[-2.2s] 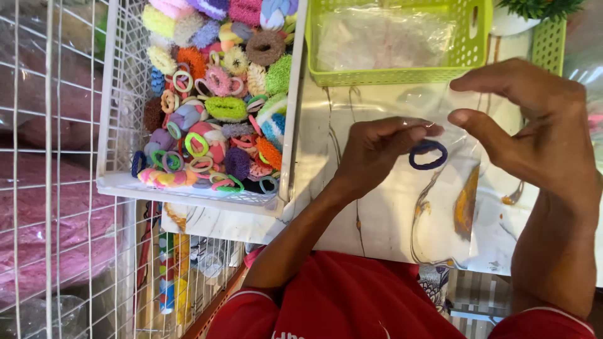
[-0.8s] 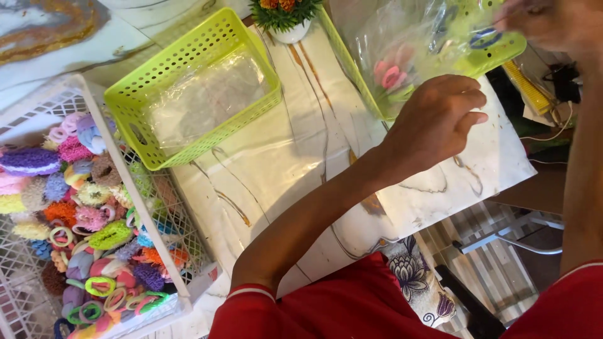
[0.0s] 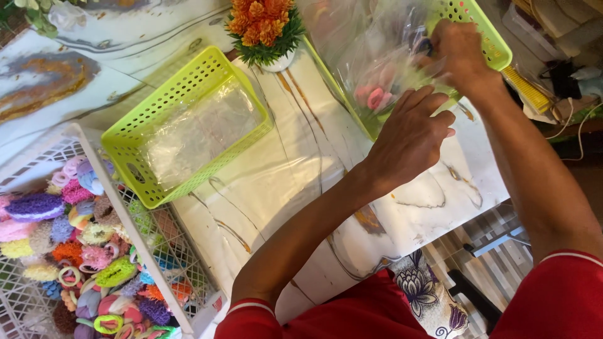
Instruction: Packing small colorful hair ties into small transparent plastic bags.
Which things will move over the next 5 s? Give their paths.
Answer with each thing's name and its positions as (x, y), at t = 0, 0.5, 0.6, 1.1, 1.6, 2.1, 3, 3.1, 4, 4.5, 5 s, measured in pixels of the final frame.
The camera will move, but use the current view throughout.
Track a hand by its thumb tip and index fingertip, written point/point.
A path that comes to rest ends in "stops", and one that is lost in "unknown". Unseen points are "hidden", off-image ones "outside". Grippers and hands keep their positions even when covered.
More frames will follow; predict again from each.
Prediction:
small clear plastic bag: hidden hidden hidden hidden hidden (210, 135) (210, 212) (210, 207) (217, 225) (215, 240) (217, 232)
left hand: (448, 132)/(445, 128) (457, 145)/(451, 143) (438, 148)/(443, 144) (320, 160)/(318, 158) (244, 203)/(238, 201) (213, 222)/(208, 218) (195, 211)/(191, 202) (199, 209)/(193, 202) (229, 223)/(225, 213) (220, 229)/(212, 218) (232, 233)/(218, 215)
right hand: (418, 64)/(439, 50) (427, 57)/(429, 43) (423, 54)/(430, 49) (476, 26)/(474, 25) (212, 140)/(203, 123) (222, 121)/(217, 113) (204, 212)/(197, 185) (211, 218)/(199, 187) (197, 215)/(193, 210) (213, 243)/(201, 233) (226, 240)/(213, 237)

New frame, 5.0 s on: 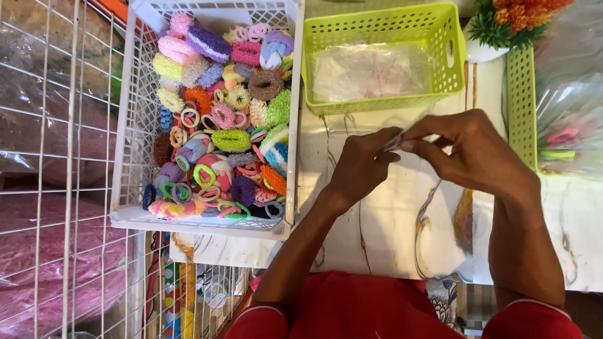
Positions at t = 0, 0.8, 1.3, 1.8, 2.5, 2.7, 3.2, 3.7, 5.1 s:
small clear plastic bag: (396, 143) (403, 145) (401, 152) (365, 153) (326, 196) (290, 210) (241, 195) (313, 163) (388, 135)
lime yellow hair tie: (204, 176) (204, 176) (204, 176) (204, 176) (204, 176) (204, 176) (206, 149) (333, 120) (396, 150)
left hand: (392, 155)/(403, 130) (409, 180)/(395, 114) (414, 189)/(403, 140) (384, 175)/(376, 147) (352, 202)/(341, 186) (311, 216)/(297, 195) (257, 192)/(237, 182) (343, 177)/(320, 146) (381, 159)/(384, 133)
right hand: (414, 153)/(403, 143) (407, 165)/(397, 160) (395, 187)/(389, 180) (362, 205)/(347, 188) (209, 171)/(193, 158) (178, 172)/(176, 165) (192, 153)/(182, 145) (329, 123)/(318, 105) (414, 170)/(410, 151)

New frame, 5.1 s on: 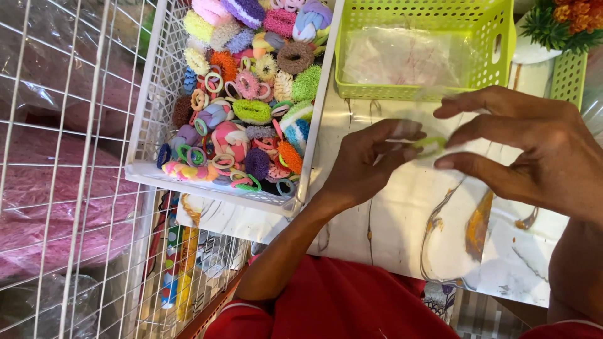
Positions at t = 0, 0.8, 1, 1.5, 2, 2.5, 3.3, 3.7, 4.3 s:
small clear plastic bag: (424, 130) (424, 123) (430, 124) (564, 126) outside outside outside outside hidden
lime yellow hair tie: (429, 147) (421, 139) (426, 140) (562, 129) outside outside outside outside hidden
left hand: (412, 154)/(419, 128) (405, 145)/(409, 125) (411, 144)/(412, 128) (457, 151)/(463, 137) (541, 168)/(546, 160) (496, 160)/(498, 156) (495, 159)/(495, 156) (487, 164)/(489, 158) (454, 156)/(457, 150)
right hand: (449, 168)/(449, 147) (444, 138)/(446, 130) (449, 138)/(447, 131) (593, 137)/(600, 131) outside outside outside outside (470, 58)/(477, 40)

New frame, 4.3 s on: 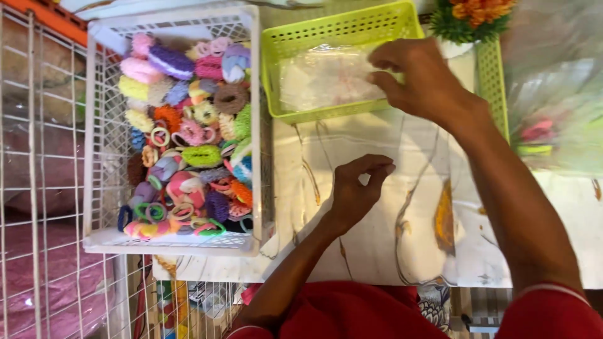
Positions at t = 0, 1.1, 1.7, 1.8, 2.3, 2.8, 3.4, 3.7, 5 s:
small clear plastic bag: hidden (345, 78) (353, 169) (349, 168) (334, 181) (354, 191) (352, 197) (353, 194) (360, 203)
left hand: (389, 168)/(390, 161) (353, 170)/(351, 161) (339, 176)/(341, 172) (335, 179)/(337, 176) (327, 188)/(321, 178) (329, 187)/(336, 174) (342, 195)/(337, 191) (340, 195)/(338, 193) (345, 212)/(354, 193)
right hand: (375, 78)/(376, 60) (343, 54)/(356, 56) (361, 169)/(371, 155) (361, 173)/(370, 159) (366, 186)/(356, 169) (372, 183)/(373, 179) (357, 195)/(367, 191) (358, 196)/(374, 192) (364, 205)/(360, 203)

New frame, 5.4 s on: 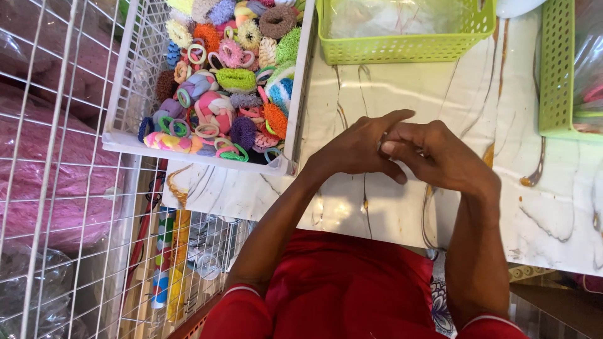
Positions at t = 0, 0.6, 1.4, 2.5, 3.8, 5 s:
small clear plastic bag: (384, 146) (380, 150) (359, 143) hidden (362, 122) (420, 93)
green hair tie: (179, 128) (179, 128) (179, 128) (159, 127) (377, 72) (421, 106)
left hand: (399, 179)/(412, 115) (398, 168)/(414, 130) (373, 136)/(353, 131) (348, 147)/(330, 120) (382, 126)/(368, 117) (407, 88)/(409, 58)
right hand: (392, 151)/(393, 155) (396, 132)/(375, 136) (358, 118)/(372, 123) (172, 132)/(139, 129) (382, 69)/(368, 59) (444, 102)/(448, 94)

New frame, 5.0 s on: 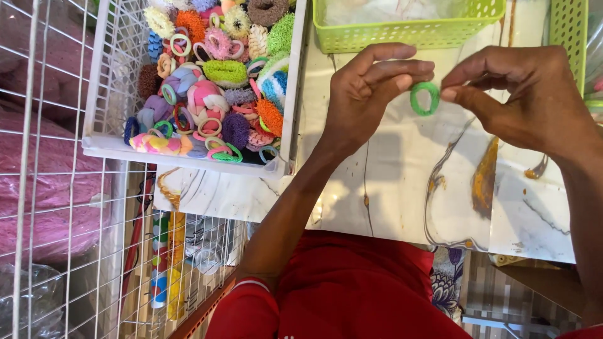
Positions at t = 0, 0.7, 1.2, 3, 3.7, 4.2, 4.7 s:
small clear plastic bag: (424, 85) outside outside hidden hidden hidden hidden
green hair tie: (424, 98) outside outside hidden hidden hidden hidden
small clear plastic bag: hidden hidden hidden hidden (419, 0) outside (433, 80)
left hand: (410, 80)/(412, 47) (442, 83)/(443, 67) (472, 107)/(476, 100) (412, 83)/(416, 76) (407, 79)/(407, 75) (407, 80)/(402, 66) (413, 90)/(413, 83)
right hand: (450, 95)/(454, 86) outside outside outside outside outside (447, 89)/(454, 84)

